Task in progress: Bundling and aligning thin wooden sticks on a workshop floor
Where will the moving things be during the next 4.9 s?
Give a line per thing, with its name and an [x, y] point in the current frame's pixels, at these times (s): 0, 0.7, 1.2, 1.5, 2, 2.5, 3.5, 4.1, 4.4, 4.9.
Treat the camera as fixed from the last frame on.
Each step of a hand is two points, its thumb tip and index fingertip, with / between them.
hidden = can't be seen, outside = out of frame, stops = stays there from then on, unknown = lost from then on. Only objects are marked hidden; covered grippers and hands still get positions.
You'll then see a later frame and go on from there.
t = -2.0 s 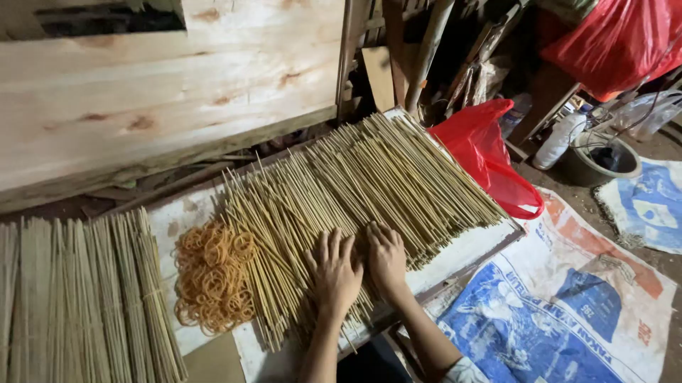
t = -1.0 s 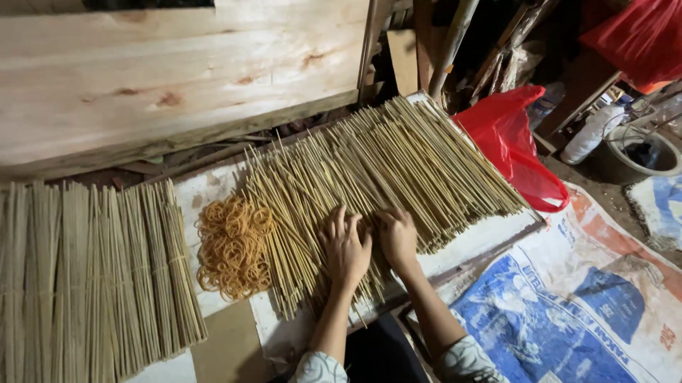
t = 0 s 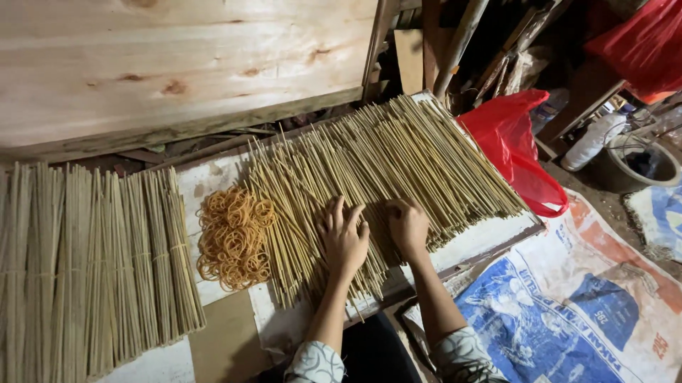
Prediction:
small bunch of thin wooden sticks: hidden hidden hidden hidden hidden hidden [398, 187] [365, 219] [354, 219] [265, 274]
left hand: [367, 225]/[363, 209] [363, 230]/[356, 215] [360, 231]/[356, 215] [359, 232]/[355, 218] [356, 227]/[352, 215] [369, 223]/[363, 214] [370, 216]/[371, 212] [368, 205]/[360, 205] [358, 212]/[349, 212] [281, 314]/[271, 305]
right hand: [391, 215]/[389, 205] [391, 213]/[388, 213] [377, 217]/[384, 219] [371, 207]/[386, 213] [365, 201]/[386, 212] [383, 212]/[384, 207] [402, 198]/[400, 199] [374, 243]/[373, 238] [369, 259]/[369, 251] [288, 343]/[286, 328]

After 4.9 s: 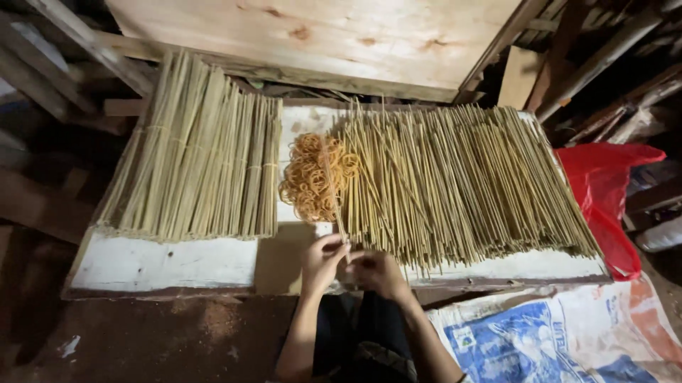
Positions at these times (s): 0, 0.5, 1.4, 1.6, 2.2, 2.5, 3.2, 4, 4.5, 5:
small bunch of thin wooden sticks: [337, 213] [307, 219] [303, 223] [305, 230] [302, 213] [302, 213] [302, 213] [302, 213] hidden hidden
small bunch of thin wooden sticks: hidden hidden hidden hidden hidden hidden [459, 194] [350, 197] [304, 216] [309, 209]
left hand: [350, 245]/[340, 236] [314, 252]/[304, 241] [313, 245]/[307, 247] [339, 244]/[334, 242] [473, 210]/[479, 205] [459, 208]/[469, 202] [477, 207]/[469, 206] [357, 237]/[351, 230] [314, 251]/[308, 242] [317, 246]/[311, 239]
right hand: [347, 272]/[347, 260] [307, 278]/[312, 268] [325, 266]/[325, 262] [339, 266]/[338, 261] [482, 215]/[484, 210] [472, 217]/[480, 216] [482, 217]/[484, 209] [353, 266]/[356, 249] [314, 266]/[317, 255] [315, 259]/[318, 246]

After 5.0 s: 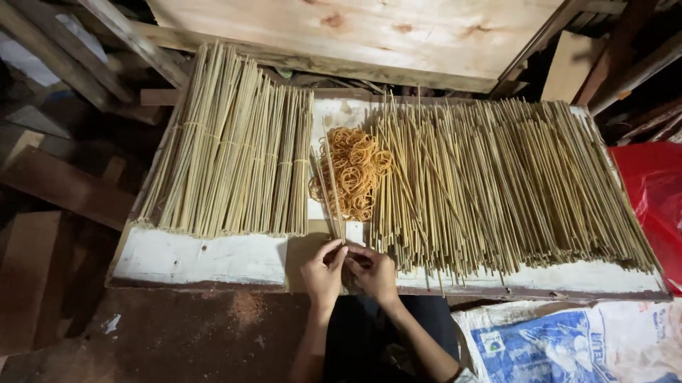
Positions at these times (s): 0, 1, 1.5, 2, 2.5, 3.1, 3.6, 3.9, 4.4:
small bunch of thin wooden sticks: hidden hidden hidden hidden hidden hidden [506, 198] [515, 176] [364, 204]
left hand: [347, 248]/[340, 241] [341, 247]/[340, 238] [334, 246]/[335, 237] [345, 247]/[347, 237] [500, 219]/[508, 214] [503, 218]/[501, 217] [512, 213]/[497, 210] [514, 216]/[512, 210] [367, 234]/[362, 230]
right hand: [344, 260]/[347, 247] [352, 264]/[348, 248] [351, 262]/[346, 248] [366, 265]/[360, 261] [506, 222]/[508, 219] [505, 229]/[505, 221] [514, 231]/[510, 220] [506, 230]/[512, 224] [362, 252]/[365, 238]

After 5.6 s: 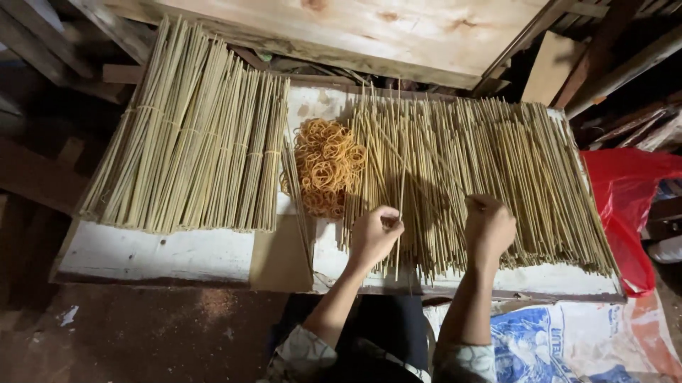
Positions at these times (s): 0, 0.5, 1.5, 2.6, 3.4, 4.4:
small bunch of thin wooden sticks: [401, 207] [307, 233] [306, 214] hidden hidden hidden
small bunch of thin wooden sticks: hidden hidden [464, 203] [334, 202] [305, 213] [305, 213]
left hand: [403, 225]/[400, 215] [309, 248]/[304, 242] [462, 235]/[462, 222] [345, 263]/[334, 246] [469, 238]/[472, 233] [460, 234]/[466, 227]
right hand: [466, 203]/[469, 201] [308, 212]/[309, 204] [475, 230]/[481, 224] [343, 243]/[343, 232] [486, 226]/[490, 221] [481, 225]/[489, 218]

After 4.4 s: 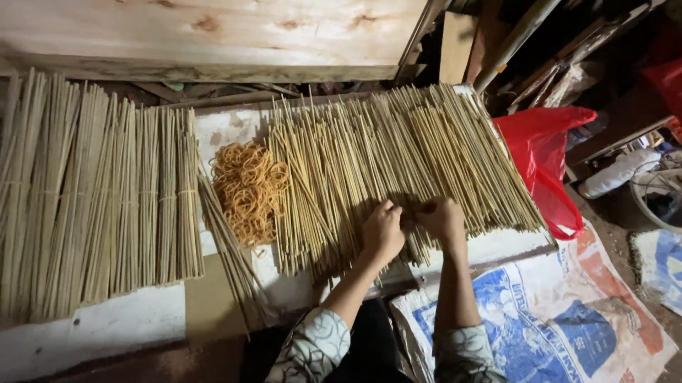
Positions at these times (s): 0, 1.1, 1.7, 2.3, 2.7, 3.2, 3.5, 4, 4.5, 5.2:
small bunch of thin wooden sticks: [405, 191] [233, 251] [233, 251] hidden hidden hidden hidden hidden hidden hidden
small bunch of thin wooden sticks: hidden hidden hidden [413, 171] [385, 162] [226, 254] [227, 252] [227, 252] hidden hidden
small bunch of thin wooden sticks: hidden hidden hidden hidden hidden hidden hidden [388, 193] [391, 183] [322, 192]
left hand: [395, 228]/[399, 220] [282, 282]/[274, 267] [398, 223]/[403, 215] [406, 228]/[412, 222] [396, 228]/[391, 211] [241, 298]/[225, 283] [315, 264]/[306, 249] [392, 221]/[389, 214] [396, 227]/[397, 219] [331, 244]/[326, 235]
right hand: [414, 214]/[421, 205] [291, 269]/[290, 258] [420, 210]/[421, 205] [420, 209]/[423, 201] [398, 215]/[400, 211] [233, 290]/[234, 278] [336, 246]/[337, 236] [402, 224]/[401, 214] [397, 227]/[403, 220] [336, 258]/[336, 246]

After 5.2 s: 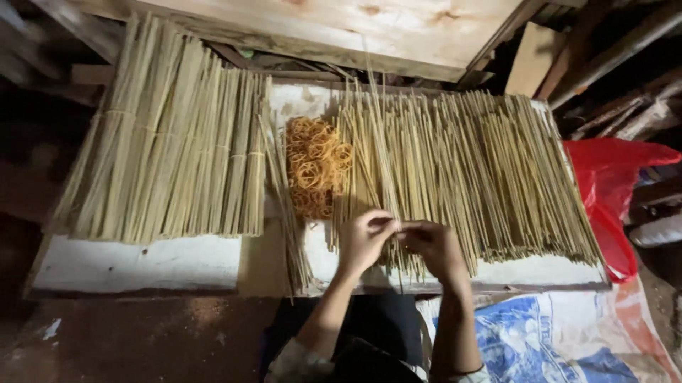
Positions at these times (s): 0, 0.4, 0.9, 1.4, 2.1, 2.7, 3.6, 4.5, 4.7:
small bunch of thin wooden sticks: [386, 176] [289, 201] [282, 196] [282, 196] hidden hidden hidden hidden hidden
small bunch of thin wooden sticks: hidden hidden hidden [455, 195] [445, 182] [287, 199] [278, 199] stops
small bunch of thin wooden sticks: hidden hidden hidden hidden hidden hidden [467, 187] [491, 178] [478, 185]
left hand: [399, 224]/[394, 214] [300, 231]/[291, 225] [446, 228]/[446, 222] [457, 225]/[454, 215] [427, 221]/[422, 217] [323, 221]/[313, 218] [458, 214]/[461, 206] [477, 218]/[474, 218] [478, 216]/[475, 219]
right hand: [397, 239]/[398, 228] [301, 246]/[306, 232] [472, 222]/[476, 219] [470, 226]/[477, 223] [424, 232]/[421, 230] [335, 236]/[340, 226] [483, 206]/[483, 209] [478, 217]/[484, 215] [472, 223]/[475, 218]

